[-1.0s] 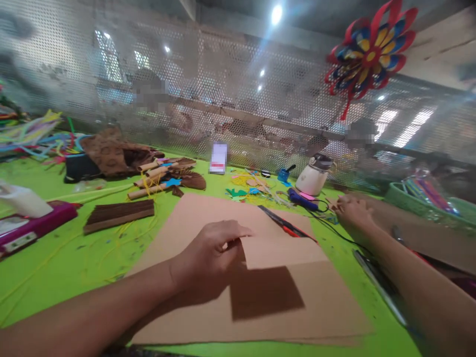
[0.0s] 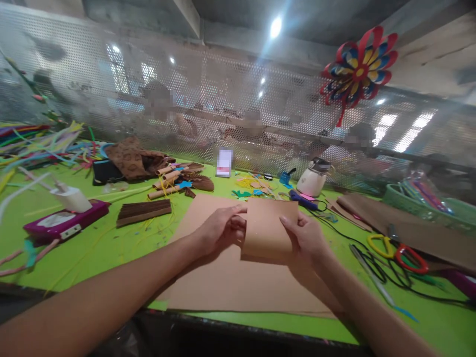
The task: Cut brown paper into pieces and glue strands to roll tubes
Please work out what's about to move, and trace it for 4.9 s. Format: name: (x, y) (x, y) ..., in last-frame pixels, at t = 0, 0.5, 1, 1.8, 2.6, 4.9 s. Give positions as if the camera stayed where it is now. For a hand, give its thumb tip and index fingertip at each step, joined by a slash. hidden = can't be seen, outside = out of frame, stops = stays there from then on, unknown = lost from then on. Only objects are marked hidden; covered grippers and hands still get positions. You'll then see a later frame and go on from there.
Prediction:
small tan paper piece: (269, 230) (268, 215) (285, 255) (252, 270) (245, 278) (261, 243)
red and black utility knife: (296, 222) (296, 222) (296, 222) (296, 222) (301, 231) hidden
right hand: (280, 219)/(278, 212) (281, 220)/(279, 219) (293, 245)/(276, 216) (266, 265)/(254, 251) (292, 230)/(291, 224) unknown

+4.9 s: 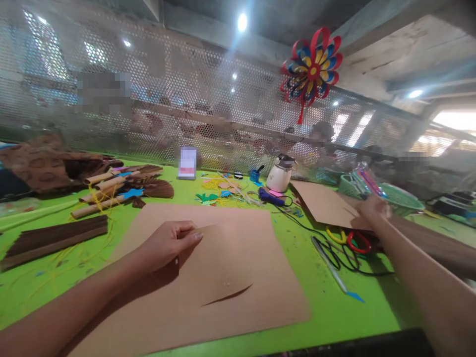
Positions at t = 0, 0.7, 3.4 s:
small tan paper piece: (219, 260) (212, 271) (212, 273)
red and black utility knife: hidden (281, 244) (278, 254)
scissors with yellow and red handles: (347, 237) (347, 237) (353, 224)
left hand: (204, 237)/(194, 246) (205, 248)/(194, 254) (203, 248)/(191, 254)

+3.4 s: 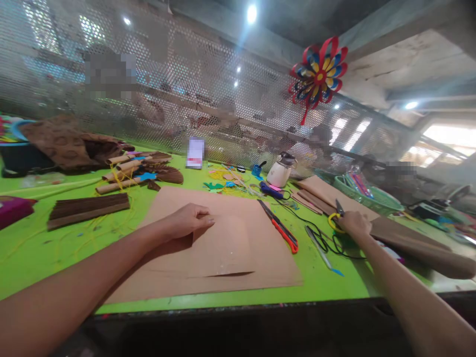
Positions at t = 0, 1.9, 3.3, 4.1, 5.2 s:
small tan paper piece: (222, 246) (218, 234) (218, 238) stops
dark brown fringed paper strip: (89, 209) (89, 209) (99, 204) hidden (98, 210)
left hand: (216, 223)/(205, 229) (206, 210)/(209, 206) (121, 208)/(118, 196) unknown
right hand: (338, 216)/(343, 219) (234, 218)/(233, 222) (239, 224)/(236, 209) stops

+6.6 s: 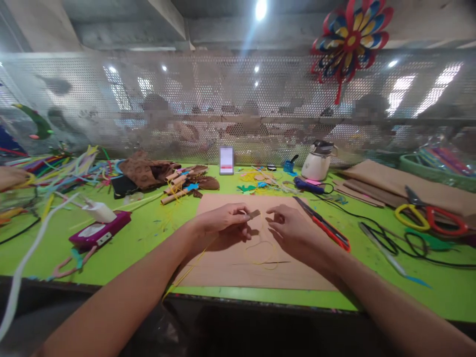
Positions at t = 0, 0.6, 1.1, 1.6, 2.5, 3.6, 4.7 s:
dark brown fringed paper strip: (248, 216) (249, 220) (245, 237) (237, 247) (236, 242) (237, 244) (240, 232)
thin yellow string: (205, 250) (206, 243) (266, 241) (254, 249) (254, 244) (258, 246) (259, 240)
left hand: (255, 219)/(251, 221) (253, 224)/(248, 227) (247, 240)/(244, 245) (240, 246)/(237, 248) (241, 243)/(240, 245) (242, 244)/(243, 250) (239, 233)/(238, 238)
right hand: (271, 223)/(269, 218) (291, 216)/(283, 214) (299, 239)/(292, 236) (270, 263)/(271, 268) (271, 260)/(272, 266) (291, 220)/(287, 223) (308, 186)/(308, 183)

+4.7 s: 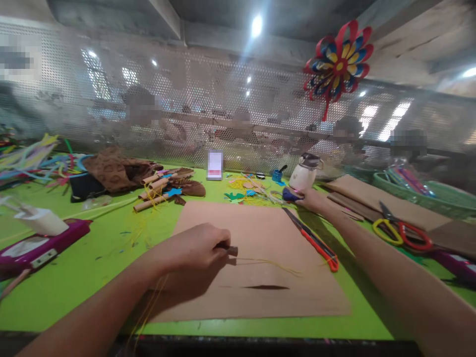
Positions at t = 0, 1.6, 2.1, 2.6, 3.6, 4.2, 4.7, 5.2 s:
thin yellow string: (249, 260) (245, 260) (245, 257) (245, 256) (246, 255) (246, 255) (246, 251) (246, 247)
blue hot glue gun: (292, 195) hidden (294, 213) (337, 197) (279, 248) (282, 245) stops
small brown cardboard scrap: hidden hidden (260, 220) (266, 220) (278, 220) (279, 218) (302, 173) (293, 191)

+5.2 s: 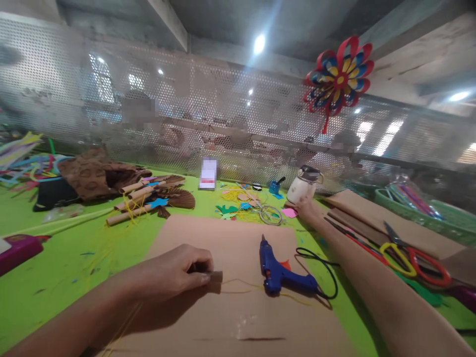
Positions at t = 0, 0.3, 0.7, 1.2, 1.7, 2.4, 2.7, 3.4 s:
thin yellow string: (234, 281) (234, 280) (234, 280) (234, 280) (235, 282) (239, 293) (238, 292) (131, 332)
blue hot glue gun: (278, 273) (278, 273) (278, 273) (278, 273) (278, 273) (309, 248) (321, 238) (281, 278)
left hand: (212, 279)/(209, 285) (214, 279)/(209, 286) (213, 280)/(209, 286) (214, 280)/(209, 286) (213, 282)/(210, 287) (220, 285)/(219, 283) (220, 282)/(218, 281) (214, 282)/(211, 291)
right hand: (294, 206)/(296, 212) (293, 208)/(297, 210) (292, 209)/(297, 210) (290, 209)/(291, 206) (304, 202)/(303, 205) unknown

